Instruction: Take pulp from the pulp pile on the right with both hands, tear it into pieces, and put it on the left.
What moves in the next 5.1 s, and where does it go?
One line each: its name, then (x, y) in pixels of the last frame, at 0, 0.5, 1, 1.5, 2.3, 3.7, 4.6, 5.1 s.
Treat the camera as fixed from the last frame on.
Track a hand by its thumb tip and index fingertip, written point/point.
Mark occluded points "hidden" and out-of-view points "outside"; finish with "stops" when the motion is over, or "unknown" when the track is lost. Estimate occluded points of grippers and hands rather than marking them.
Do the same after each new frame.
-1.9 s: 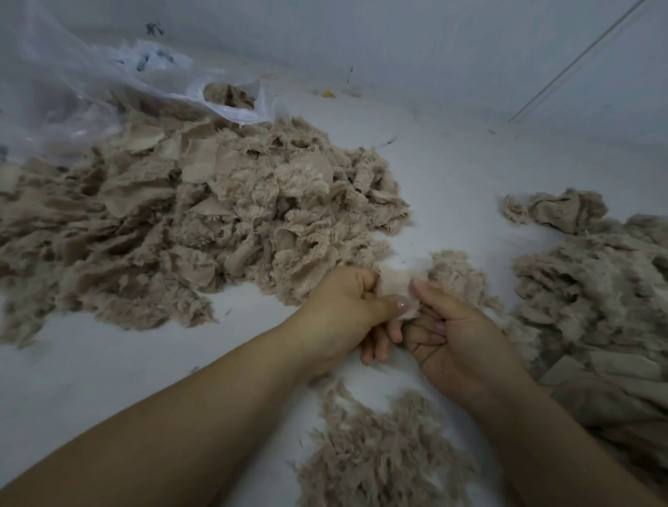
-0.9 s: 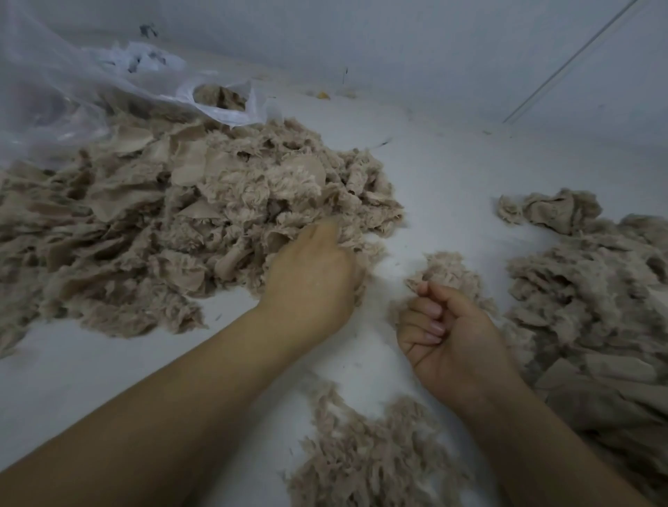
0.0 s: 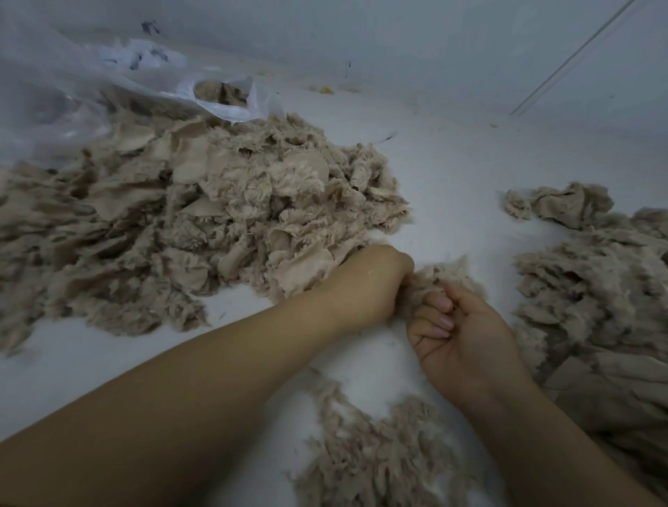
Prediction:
ragged beige pulp piece: (421, 282) (430, 281) (410, 285) (422, 298) (400, 281) (396, 278) (350, 272) (325, 261)
left hand: (382, 284)/(393, 288) (409, 290)/(407, 293) (384, 294)/(380, 309) (404, 317)/(429, 313) (401, 283)/(403, 278) (367, 254)/(365, 264) (340, 245)/(348, 251) (405, 276)/(410, 272)
right hand: (438, 282)/(447, 295) (438, 274)/(436, 282) (451, 283)/(455, 295) (455, 272)/(424, 267) (427, 270)/(429, 294) (411, 287)/(427, 298) (417, 287)/(425, 295) (423, 280)/(418, 267)

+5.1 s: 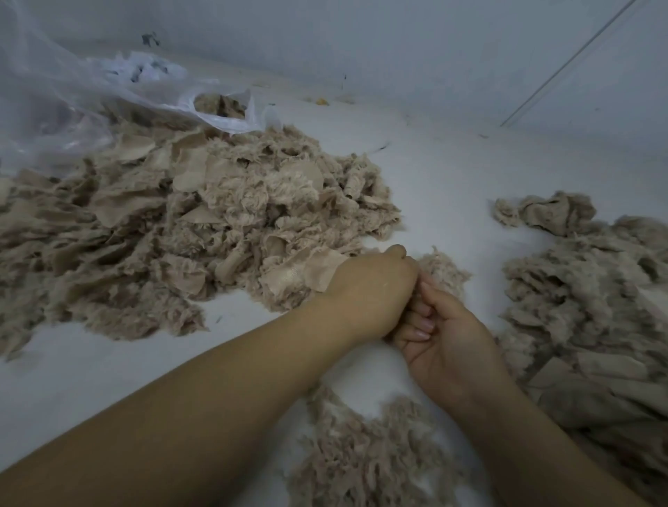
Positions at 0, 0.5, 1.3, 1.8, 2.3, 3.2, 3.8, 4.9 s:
crumpled beige pulp piece: hidden (394, 312) (380, 298) (381, 291) (390, 284) (386, 294) stops
left hand: (398, 280)/(403, 276) (378, 298)/(382, 311) (371, 264)/(384, 256) (379, 277)/(376, 273) (385, 267)/(371, 307) (386, 269)/(379, 311) (376, 284)/(368, 306) (390, 290)/(376, 272)
right hand: (415, 284)/(410, 272) (420, 287)/(433, 282) (388, 294)/(382, 296) (394, 289)/(395, 303) (384, 297)/(370, 290) (383, 298)/(370, 303) (392, 286)/(381, 300) (394, 283)/(388, 296)

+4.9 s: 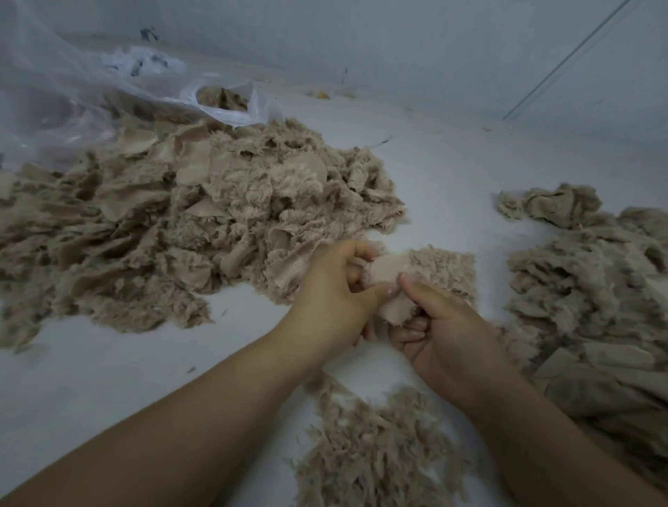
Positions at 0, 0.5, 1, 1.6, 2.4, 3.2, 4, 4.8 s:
oval beige pulp piece: hidden hidden (423, 279) (408, 295) (387, 298) (400, 281) (357, 264) hidden
left hand: (395, 282)/(380, 264) (363, 263)/(360, 266) (394, 276)/(397, 284) (384, 279)/(390, 288) (344, 242)/(362, 261) (372, 341)/(376, 353) (340, 251)/(338, 253) (417, 255)/(410, 273)
right hand: (399, 275)/(393, 288) (420, 280)/(423, 286) (432, 270)/(428, 277) (431, 260)/(399, 270) (398, 291)/(385, 302) (408, 279)/(410, 289) (420, 275)/(414, 286) (431, 266)/(427, 273)

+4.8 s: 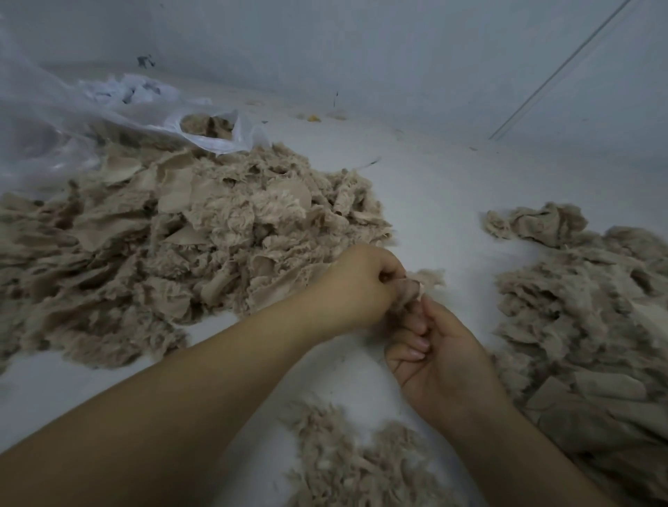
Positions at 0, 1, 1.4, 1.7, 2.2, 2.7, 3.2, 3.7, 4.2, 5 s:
folded beige pulp piece: (406, 293) (335, 280) (370, 300) (381, 318) (385, 310) (381, 305) (376, 304) (331, 290) (316, 284) hidden
frayed beige pulp piece: hidden hidden hidden hidden hidden hidden hidden (370, 317) (373, 310) (377, 298)
left hand: (402, 281)/(395, 301) (326, 252)/(335, 277) (358, 283)/(361, 295) (370, 283)/(371, 308) (386, 293)/(366, 328) (398, 326)/(370, 362) (385, 334)/(350, 364) (311, 271)/(304, 275) (376, 324)/(382, 324) (368, 286)/(372, 308)
right hand: (416, 292)/(412, 300) (401, 302)/(398, 310) (396, 296)/(404, 315) (383, 301)/(357, 335) (398, 298)/(400, 324) (396, 297)/(404, 334) (388, 305)/(391, 328) (398, 301)/(382, 308) (408, 301)/(402, 311) (381, 305)/(376, 331)

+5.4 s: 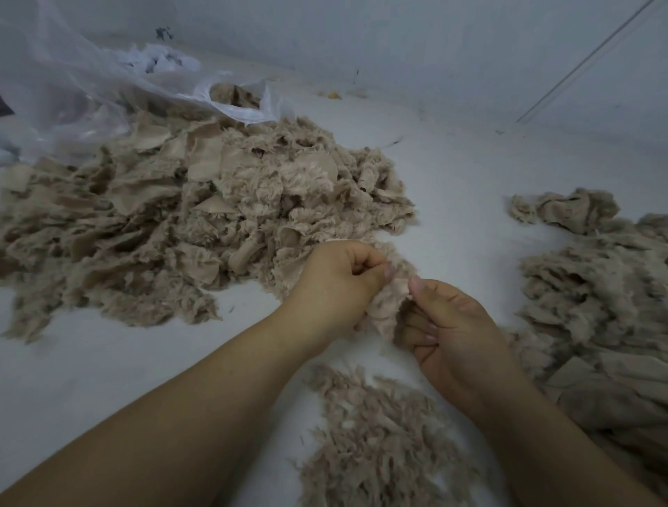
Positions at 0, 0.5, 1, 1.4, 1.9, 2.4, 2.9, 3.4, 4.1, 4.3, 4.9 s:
frayed beige pulp piece: (390, 297) (397, 296) (413, 285) (408, 301) (367, 273) (334, 250) (334, 250) hidden hidden hidden hidden
thin beige pulp piece: hidden hidden hidden hidden (416, 299) (416, 283) (408, 292) (415, 282) (421, 301) (420, 290) (414, 294)
left hand: (385, 265)/(384, 285) (389, 259)/(381, 290) (408, 304)/(393, 306) (422, 286)/(397, 264) (350, 270)/(360, 262) (399, 277)/(409, 282) (415, 264)/(406, 279) (400, 266)/(399, 264) (413, 280)/(408, 296) (428, 280)/(402, 297) (396, 264)/(391, 287)
right hand: (413, 280)/(408, 297) (418, 273)/(424, 299) (428, 270)/(432, 294) (412, 277)/(406, 290) (448, 275)/(446, 291) (440, 278)/(434, 280) (413, 280)/(393, 278) (441, 263)/(435, 282) (422, 280)/(420, 295) (419, 280)/(415, 289) (414, 281)/(411, 287)

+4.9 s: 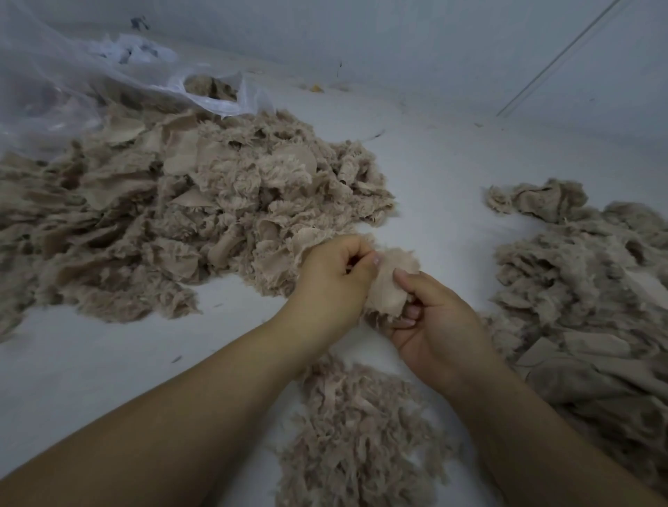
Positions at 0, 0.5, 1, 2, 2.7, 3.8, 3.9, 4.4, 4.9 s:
thin beige pulp piece: (390, 282) (383, 293) (398, 279) (310, 243) (310, 243) (310, 243) (310, 243) hidden hidden
long beige pulp piece: hidden hidden hidden (408, 284) (403, 278) (409, 276) (399, 283) (385, 285) (408, 270)
left hand: (373, 253)/(369, 277) (361, 241)/(361, 266) (364, 308)/(351, 320) (393, 288)/(385, 279) (407, 264)/(389, 287) (385, 264)/(394, 282) (401, 235)/(387, 273) (376, 231)/(376, 241) (371, 255)/(387, 265)
right hand: (391, 270)/(388, 276) (395, 268)/(389, 279) (408, 267)/(425, 289) (462, 277)/(456, 287) (413, 278)/(422, 288) (424, 266)/(431, 281) (409, 275)/(418, 290) (405, 275)/(406, 289) (424, 262)/(429, 281)

